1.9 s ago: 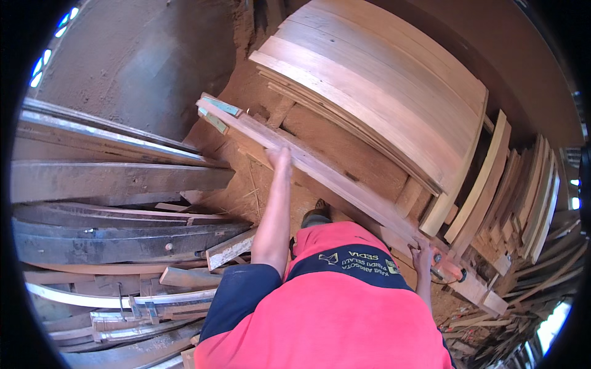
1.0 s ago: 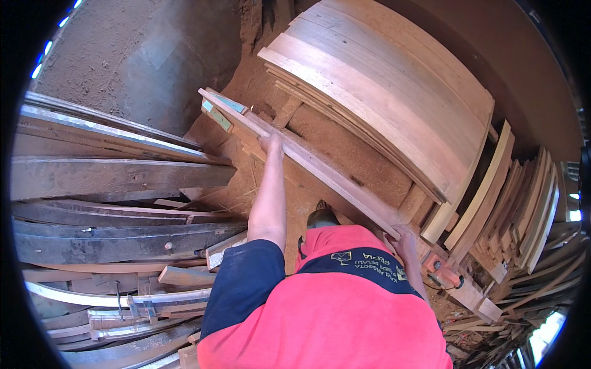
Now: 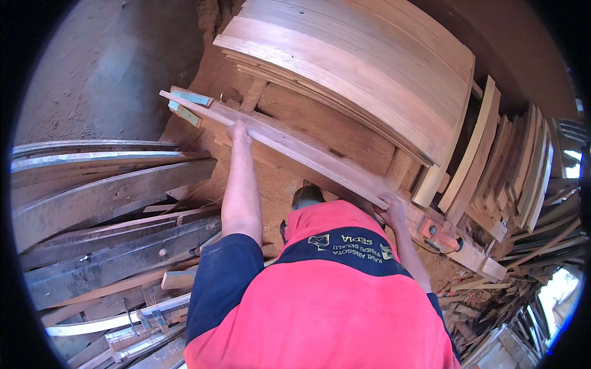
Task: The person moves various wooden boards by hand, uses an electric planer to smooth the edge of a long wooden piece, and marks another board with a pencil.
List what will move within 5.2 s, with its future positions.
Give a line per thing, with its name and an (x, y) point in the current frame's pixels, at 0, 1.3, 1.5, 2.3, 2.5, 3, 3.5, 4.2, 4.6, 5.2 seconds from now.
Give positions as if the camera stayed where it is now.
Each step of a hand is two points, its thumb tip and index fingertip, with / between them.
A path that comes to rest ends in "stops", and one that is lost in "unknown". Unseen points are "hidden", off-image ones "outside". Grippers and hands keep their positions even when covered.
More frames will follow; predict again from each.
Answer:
narrow long wooden board: (270, 138) (284, 154) (282, 151) (286, 157) (294, 159) (327, 170) (300, 150) (282, 120) (295, 127) (303, 149)
left hand: (242, 120)/(240, 121) (260, 174)/(259, 176) (288, 155)/(272, 159) (303, 150)/(295, 156) (306, 155)/(297, 162) (307, 212)/(303, 212) (308, 235)/(310, 233) (328, 253)/(328, 253) (328, 249)/(328, 250) (303, 208)/(297, 204)
right hand: (374, 205)/(377, 199) (371, 209)/(375, 191) (382, 209)/(386, 194) (414, 237)/(414, 231) (419, 235)/(418, 229) (391, 215)/(392, 200) (348, 170)/(348, 154) (307, 149)/(313, 133) (309, 148)/(314, 132) (304, 156)/(310, 134)

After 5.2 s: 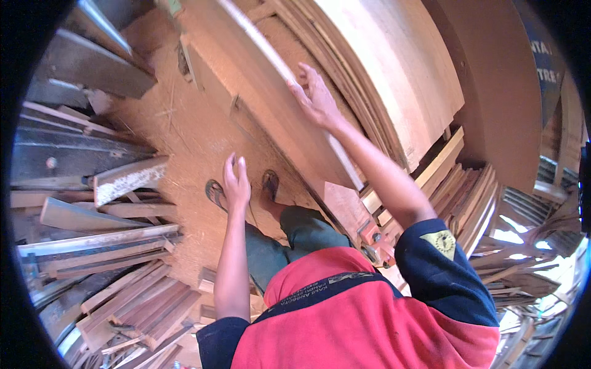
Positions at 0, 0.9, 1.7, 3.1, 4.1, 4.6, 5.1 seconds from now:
narrow long wooden board: (288, 78) (383, 86) (390, 95) (380, 116) (315, 122) (287, 104) (275, 90)
left hand: (241, 160)/(233, 154) (356, 22)/(366, 26) (337, 24)/(371, 41) (383, 18)/(402, 44) (339, 127)/(316, 111) (308, 120)/(301, 121) (291, 90)/(257, 86)
right hand: (290, 85)/(303, 68) (461, 191)/(460, 175) (521, 254)/(540, 233) (506, 274)/(535, 246) (386, 228)/(390, 213) (363, 224)/(365, 209) (339, 192)/(342, 178)

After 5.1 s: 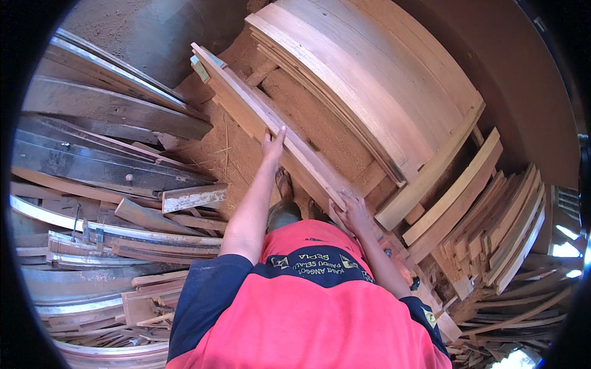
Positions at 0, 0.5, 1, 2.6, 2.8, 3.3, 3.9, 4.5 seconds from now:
narrow long wooden board: (275, 131) (273, 129) (266, 127) (263, 119) (262, 118) (270, 125) (261, 117) (256, 108)
orange electric planer: (397, 263) (397, 263) (392, 262) (337, 194) (323, 170) (356, 213) (326, 180) (266, 116)
left hand: (285, 129)/(267, 129) (276, 121)/(271, 125) (251, 124)/(246, 127) (267, 128)/(250, 104) (267, 127)/(251, 102) (250, 109)/(238, 92) (250, 114)/(242, 97) (231, 119)/(245, 99)
right hand: (334, 207)/(338, 195) (333, 206)/(335, 188) (398, 279)/(402, 265) (359, 209)/(359, 224) (344, 185)/(338, 199) (382, 230)/(375, 238) (348, 195)/(349, 211) (281, 122)/(284, 140)

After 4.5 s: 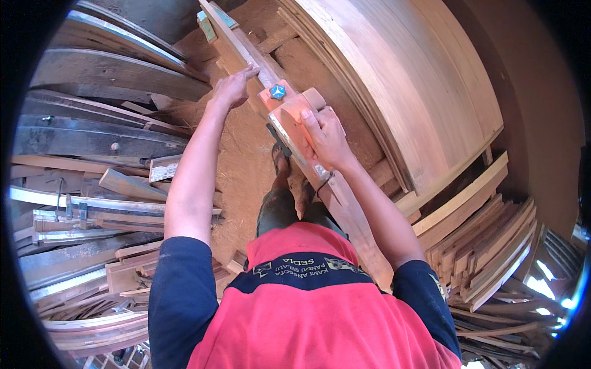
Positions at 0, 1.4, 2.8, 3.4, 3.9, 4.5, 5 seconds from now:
narrow long wooden board: (268, 81) (288, 135) (283, 93) (279, 90) (268, 76) (268, 91) (268, 91)
orange electric planer: (300, 125) (220, 16) outside outside outside (418, 254) (385, 264)
left hand: (238, 90)/(257, 68) (354, 214)/(355, 213) (351, 211)/(349, 209) (352, 213)/(350, 210) (345, 211)/(351, 205) (227, 137)/(227, 145) (259, 144)/(256, 147)
right hand: (304, 113)/(301, 132) (248, 38)/(252, 59) outside outside outside (394, 266)/(404, 255) (378, 267)/(381, 261)

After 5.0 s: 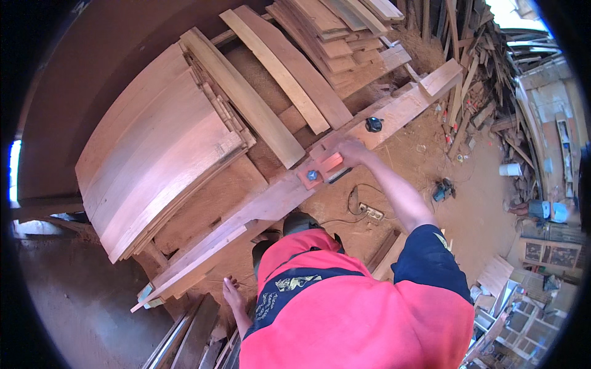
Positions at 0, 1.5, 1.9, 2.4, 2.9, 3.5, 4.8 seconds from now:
left hand: (225, 279)/(231, 278) (163, 280)/(165, 275) (179, 263)/(183, 262) (177, 261)/(177, 267) (175, 268)/(176, 270) (177, 267)/(180, 268) (258, 284)/(263, 284)
right hand: (343, 159)/(338, 155) (260, 227)/(255, 217) (268, 223)/(261, 213) (259, 222)/(254, 213) (259, 221)/(252, 216) (258, 223)/(254, 219) (294, 215)/(287, 209)

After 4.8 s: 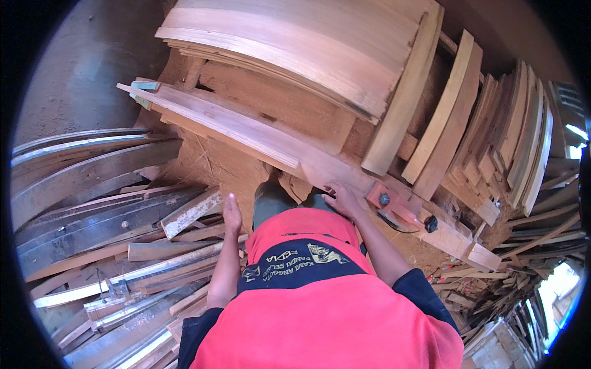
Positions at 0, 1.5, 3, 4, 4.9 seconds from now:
narrow long wooden board: (208, 124) (251, 104) (216, 111) (218, 121) (194, 174)
orange electric planer: (395, 208) (395, 208) (395, 208) (395, 208) (366, 186)
left hand: (232, 195)/(232, 197) (301, 265)/(302, 264) (297, 263)/(298, 262) (253, 141)/(233, 146) (231, 218)/(219, 197)
right hand: (325, 197)/(326, 186) (235, 125)/(244, 104) (236, 127)/(245, 110) (391, 210)/(387, 190) (376, 200)/(376, 194)

